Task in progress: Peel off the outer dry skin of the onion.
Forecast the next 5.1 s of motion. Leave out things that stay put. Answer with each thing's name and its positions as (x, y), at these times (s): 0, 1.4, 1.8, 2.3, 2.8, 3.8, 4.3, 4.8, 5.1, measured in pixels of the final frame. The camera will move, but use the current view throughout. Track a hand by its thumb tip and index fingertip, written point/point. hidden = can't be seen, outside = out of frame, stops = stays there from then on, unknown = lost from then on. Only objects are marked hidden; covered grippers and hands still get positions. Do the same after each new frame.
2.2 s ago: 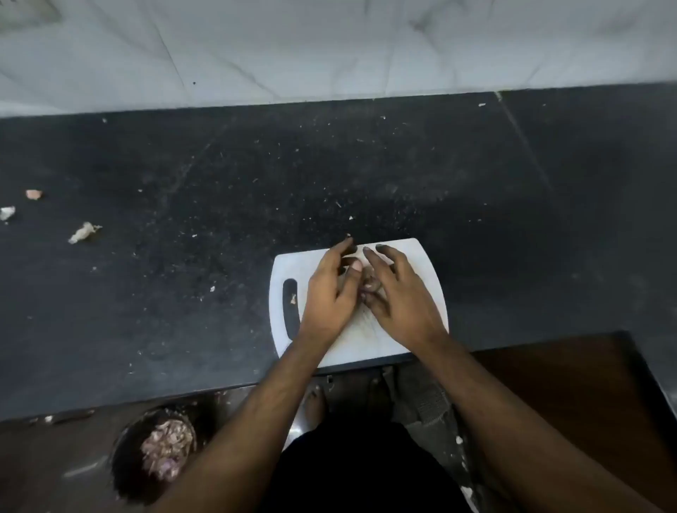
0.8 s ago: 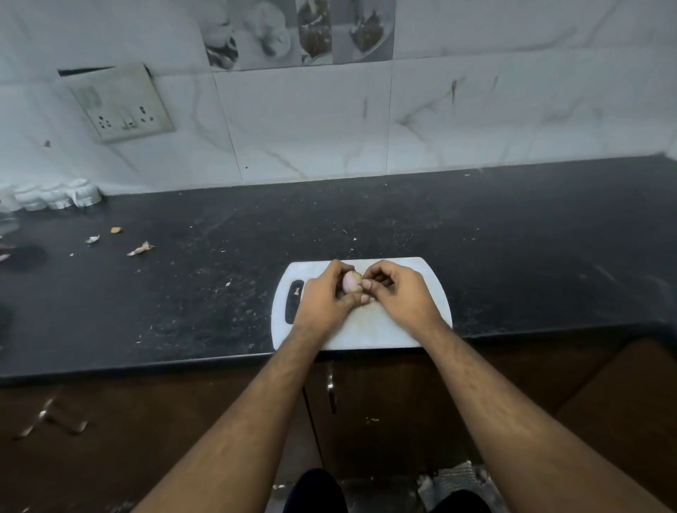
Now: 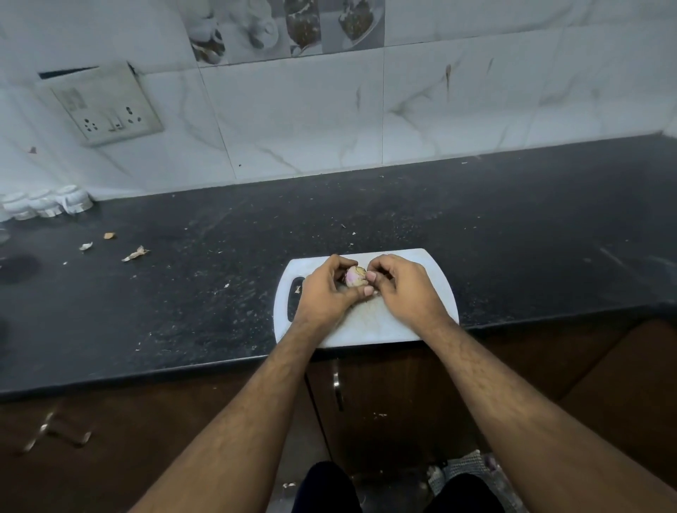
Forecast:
right hand: (373, 274)/(369, 278) (372, 271)/(372, 275) (372, 268)/(370, 272) (371, 263)/(370, 262) (370, 275)/(368, 271) (363, 272)/(368, 274) (367, 279)/(367, 278) (368, 283)/(371, 282) (367, 284)/(372, 282)

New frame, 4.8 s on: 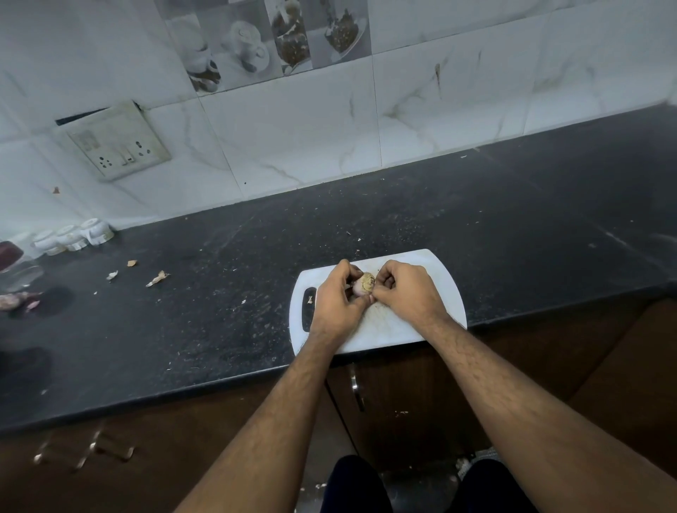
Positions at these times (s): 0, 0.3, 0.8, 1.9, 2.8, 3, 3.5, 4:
left hand: (373, 295)/(361, 283) (373, 295)/(360, 282) (371, 292)/(359, 279) (367, 291)/(358, 281) (362, 281)/(361, 268) (356, 279)/(361, 265) (373, 287)/(365, 275) (370, 290)/(364, 274)
right hand: (375, 288)/(379, 287) (375, 289)/(379, 287) (376, 284)/(379, 282) (371, 281)/(368, 282) (383, 267)/(375, 261) (371, 276)/(365, 264) (374, 277)/(363, 270) (371, 285)/(364, 276)

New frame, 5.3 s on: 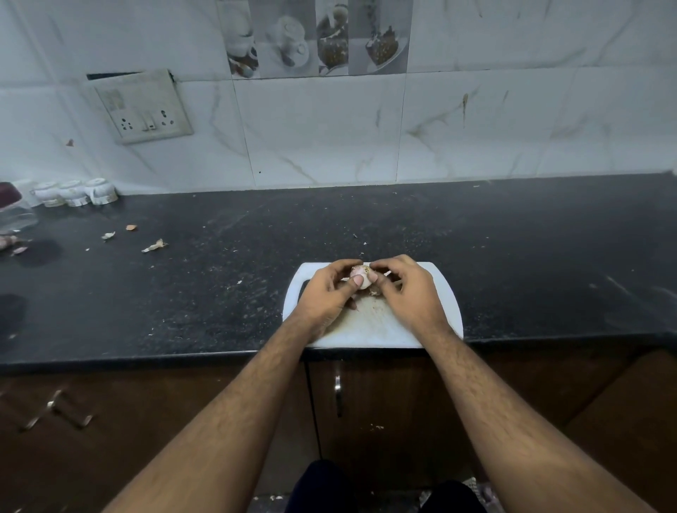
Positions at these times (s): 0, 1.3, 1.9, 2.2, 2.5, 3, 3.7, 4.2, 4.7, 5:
left hand: (360, 276)/(361, 263) (354, 271)/(366, 269) (356, 277)/(364, 264) (359, 281)/(362, 266) (355, 279)/(359, 262) (370, 280)/(365, 263) (367, 292)/(362, 272) (374, 300)/(370, 273) (366, 277)/(360, 257) (355, 270)/(360, 267)
right hand: (372, 272)/(372, 265) (373, 283)/(374, 282) (362, 278)/(368, 267) (373, 274)/(377, 279) (388, 271)/(387, 273) (374, 277)/(371, 272) (372, 278)/(366, 268) (379, 277)/(371, 277) (373, 272)/(366, 263) (372, 278)/(363, 270)

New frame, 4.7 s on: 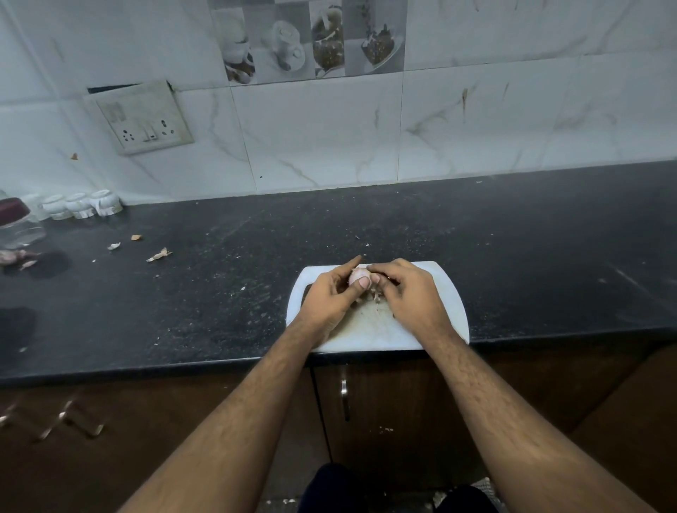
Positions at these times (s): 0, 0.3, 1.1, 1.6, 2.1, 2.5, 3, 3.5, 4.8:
left hand: (368, 280)/(362, 259) (357, 272)/(362, 270) (357, 277)/(363, 273) (355, 279)/(364, 273) (368, 291)/(363, 280) (361, 283)/(363, 275) (347, 281)/(363, 274) (343, 287)/(365, 274) (346, 281)/(361, 276)
right hand: (375, 275)/(368, 265) (375, 281)/(365, 272) (374, 285)/(365, 284) (373, 285)/(366, 283) (375, 294)/(378, 294) (379, 270)/(380, 282) (373, 288)/(369, 278) (375, 287)/(373, 297) (372, 283)/(369, 277)

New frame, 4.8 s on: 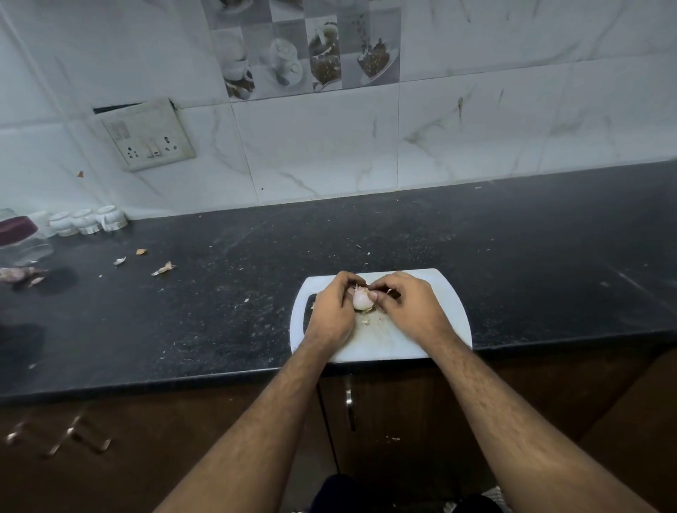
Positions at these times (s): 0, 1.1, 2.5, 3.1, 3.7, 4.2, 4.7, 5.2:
left hand: (348, 290)/(362, 285) (377, 306)/(370, 288) (374, 306)/(365, 283) (376, 307)/(367, 288) (364, 297)/(360, 280) (362, 298)/(364, 280) (374, 304)/(364, 279) (365, 301)/(363, 273)
right hand: (374, 292)/(371, 286) (380, 294)/(380, 293) (370, 291)/(372, 291) (385, 297)/(373, 285) (392, 293)/(368, 282) (383, 277)/(378, 273) (374, 291)/(371, 286) (369, 290)/(371, 279)

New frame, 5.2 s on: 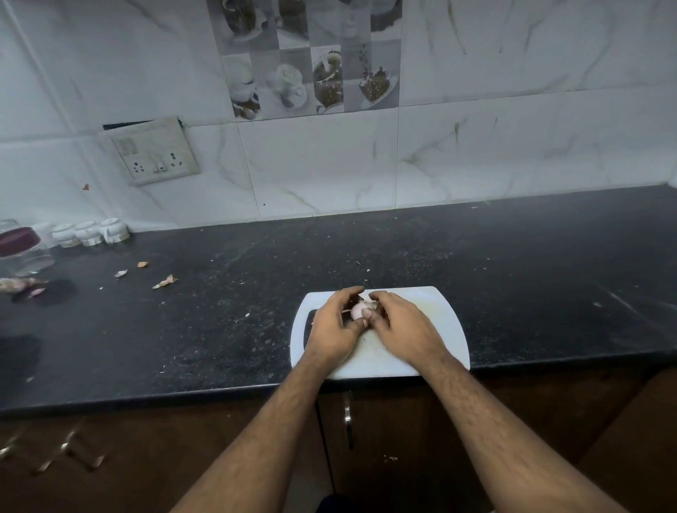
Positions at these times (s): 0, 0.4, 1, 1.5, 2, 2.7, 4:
left hand: (365, 318)/(363, 290) (365, 319)/(367, 295) (363, 319)/(364, 298) (356, 318)/(348, 299) (366, 322)/(351, 303) (367, 328)/(347, 304) (364, 315)/(359, 307)
right hand: (369, 307)/(370, 296) (371, 309)/(371, 303) (378, 308)/(374, 306) (380, 306)/(364, 294) (375, 301)/(377, 310) (380, 299)/(380, 306) (370, 306)/(358, 296)

